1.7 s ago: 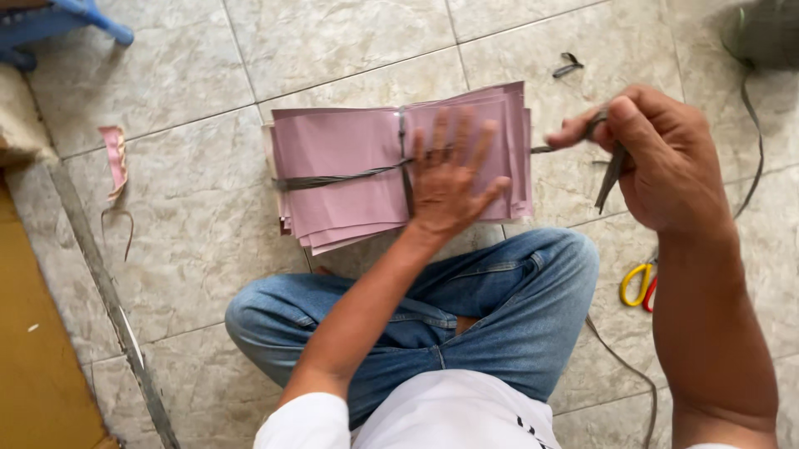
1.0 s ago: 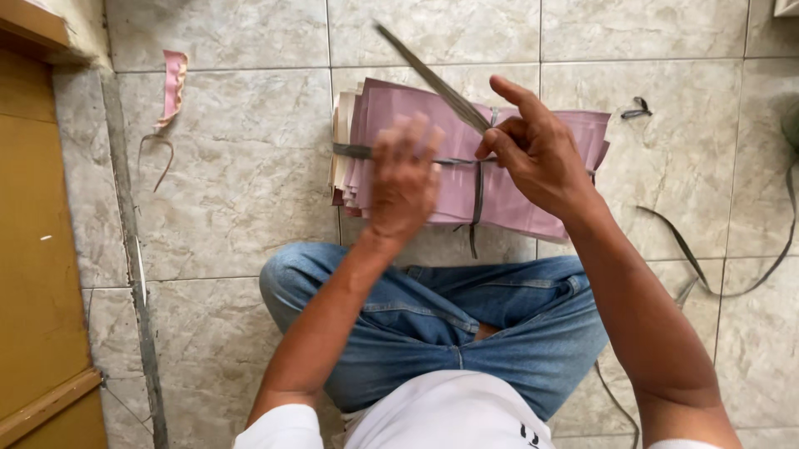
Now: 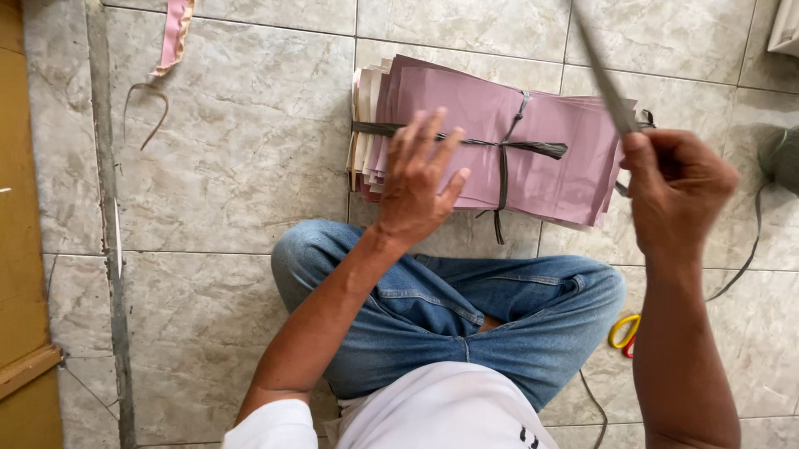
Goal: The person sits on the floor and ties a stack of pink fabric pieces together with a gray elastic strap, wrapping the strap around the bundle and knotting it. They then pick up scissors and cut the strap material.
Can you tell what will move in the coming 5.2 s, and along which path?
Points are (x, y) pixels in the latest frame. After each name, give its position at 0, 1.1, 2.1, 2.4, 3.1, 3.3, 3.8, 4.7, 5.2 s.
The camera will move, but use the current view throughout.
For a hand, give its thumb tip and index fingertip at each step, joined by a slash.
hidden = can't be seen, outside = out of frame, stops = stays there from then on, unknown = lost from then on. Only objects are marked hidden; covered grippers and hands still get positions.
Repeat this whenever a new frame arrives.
stack of pink fabric pieces: (489, 143) (504, 139) (505, 170) (496, 178) (525, 178) (519, 173) (507, 156) (505, 161) (513, 161)
cut length of gray strap: (487, 143) (519, 151) (520, 178) (527, 192) (559, 181) (563, 167) (519, 170) (513, 167) (530, 174)
left hand: (463, 173)/(457, 127) (436, 170)/(424, 170) (533, 10)/outside (521, 49)/(503, 64) (526, 148)/(543, 140) (527, 107)/(525, 30) (445, 185)/(397, 156) (478, 168)/(453, 114) (482, 167)/(451, 121)
right hand: (634, 137)/(632, 135) (457, 185)/(453, 148) (517, 243)/(506, 251) (535, 270)/(531, 286) (581, 93)/(558, 129) (612, 78)/(581, 112) (542, 128)/(519, 164) (648, 58)/(623, 96) (431, 222)/(422, 248)

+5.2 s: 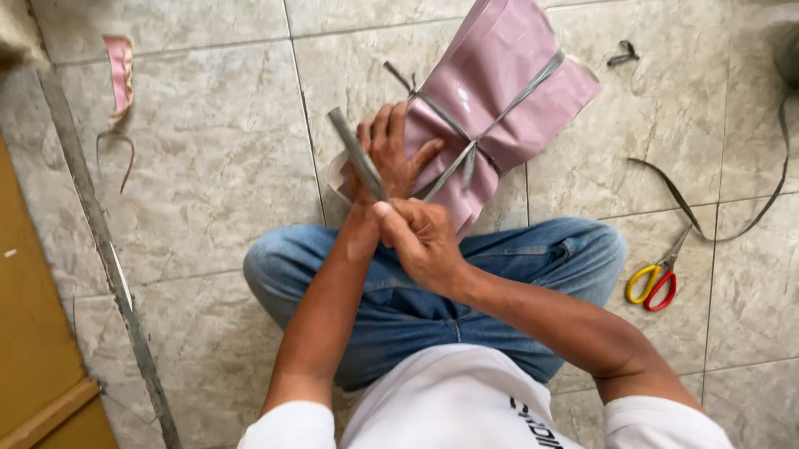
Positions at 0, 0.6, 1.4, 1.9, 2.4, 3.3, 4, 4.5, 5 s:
cut length of gray strap: (472, 146) (489, 164) (476, 142) (472, 135) (489, 153) (492, 150) (489, 147) (485, 154) (467, 160)
left hand: (441, 144)/(400, 102) (472, 146)/(470, 136) (470, 148)/(467, 146) (464, 141)/(465, 137) (478, 145)/(468, 148) (488, 149)/(478, 148) (478, 144)/(467, 134) (501, 187)/(496, 176) (447, 152)/(439, 174)
right hand: (377, 215)/(378, 242) (576, 181)/(542, 220) (524, 133)/(529, 115) (520, 131)/(523, 121) (521, 121)/(516, 109) (505, 162)/(511, 154) (455, 216)/(448, 202) (494, 153)/(502, 143) (490, 156)/(500, 151)

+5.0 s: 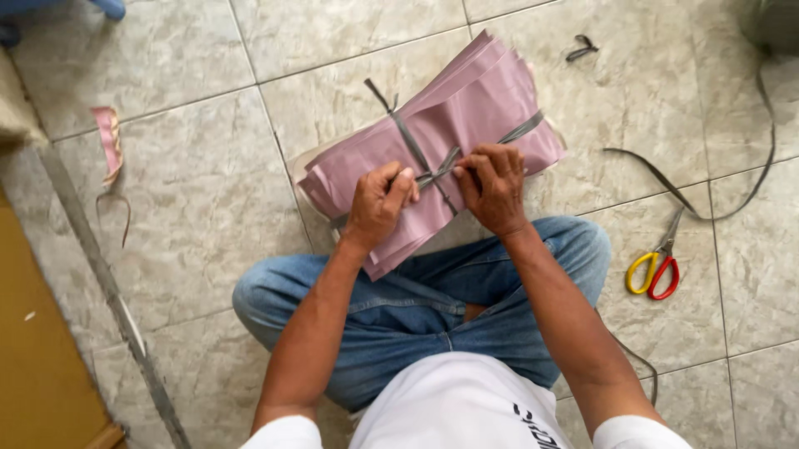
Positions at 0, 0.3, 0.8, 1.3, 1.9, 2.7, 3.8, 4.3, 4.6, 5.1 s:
stack of pink fabric pieces: (431, 152) (442, 197) (460, 174) (457, 167) (510, 206) (576, 177) (594, 116) (537, 139) (558, 177) (396, 197)
cut length of gray strap: (434, 175) (424, 174) (412, 152) (417, 160) (414, 156) (462, 176) (490, 165) (479, 168) (497, 183) (379, 166)
left hand: (410, 172)/(407, 193) (354, 204)/(312, 184) (354, 161)/(297, 136) (399, 173)/(381, 127) (352, 154)/(309, 116) (491, 105)/(469, 82) (406, 155)/(371, 108) (402, 151)/(373, 104) (411, 157)/(362, 114) (374, 142)/(299, 92)
right hand: (456, 168)/(464, 162) (475, 160)/(483, 144) (528, 146)/(556, 134) (443, 166)/(457, 107) (559, 151)/(556, 142) (455, 218)/(471, 194) (512, 100)/(507, 96) (645, 116)/(639, 102) (524, 115)/(508, 112) (473, 207)/(465, 204)

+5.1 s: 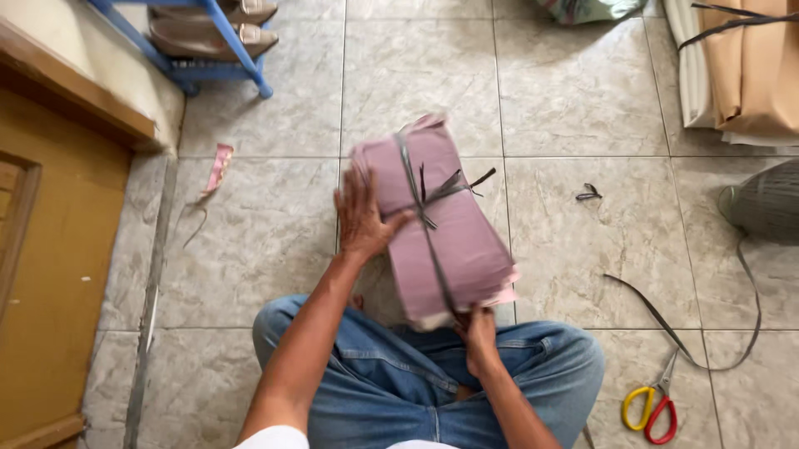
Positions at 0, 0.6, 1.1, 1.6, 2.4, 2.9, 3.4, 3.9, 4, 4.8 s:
stack of pink fabric pieces: (433, 222) (415, 221) (467, 183) (616, 83) (668, 128) stops
cut length of gray strap: (424, 206) (404, 203) (453, 174) (620, 67) (699, 130) stops
red and yellow scissors: (658, 394) (658, 394) (658, 394) (658, 394) (658, 394) (625, 384) (468, 296) (404, 304) (404, 307) (431, 323)
gray strap strand of the spool: (730, 367) (730, 367) (730, 367) (730, 367) (730, 367) (730, 367) (730, 367) (766, 380) (750, 377) (629, 283)
left hand: (415, 215)/(372, 167) (356, 224)/(374, 231) (408, 208)/(423, 215) (559, 89)/(549, 100) (421, 309)/(440, 274) (424, 306)/(423, 286) (458, 287)/(471, 278) (407, 295)/(417, 288) (408, 289)/(411, 290) (448, 322)/(457, 324)
right hand: (482, 296)/(476, 296) (466, 292)/(465, 282) (510, 289)/(532, 263) (531, 292)/(555, 264) (639, 355)/(668, 358) (604, 387)/(617, 398) (484, 331)/(498, 313) (622, 335)/(629, 328) (611, 319)/(616, 318) (490, 337)/(515, 306)

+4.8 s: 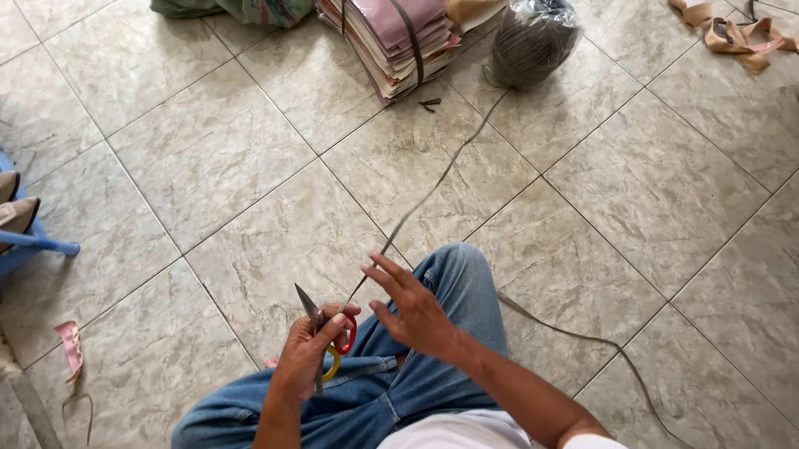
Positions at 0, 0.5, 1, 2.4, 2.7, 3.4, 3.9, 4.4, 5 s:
red and yellow scissors: (325, 332) (273, 340) (334, 348) (370, 259) (376, 312) (361, 303) (328, 292) (298, 291) (284, 296)
gray strap strand of the spool: (431, 190) (373, 235) (410, 257) (392, 201) (365, 227) (370, 225) (346, 234) (312, 226) (355, 200)
left hand: (341, 319)/(353, 314) (275, 310)/(289, 313) (336, 327)/(346, 316) (329, 297)/(334, 290) (300, 306)/(302, 287) (290, 309)/(291, 295) (267, 303)/(270, 293) (240, 299)/(244, 290) (224, 300)/(226, 292)
right hand: (372, 306)/(366, 269) (333, 366)/(326, 327) (362, 367)/(368, 345) (370, 283)/(372, 272) (376, 331)/(374, 321) (353, 326)/(381, 306) (330, 322)/(353, 296) (301, 306)/(320, 286) (276, 325)/(292, 303)

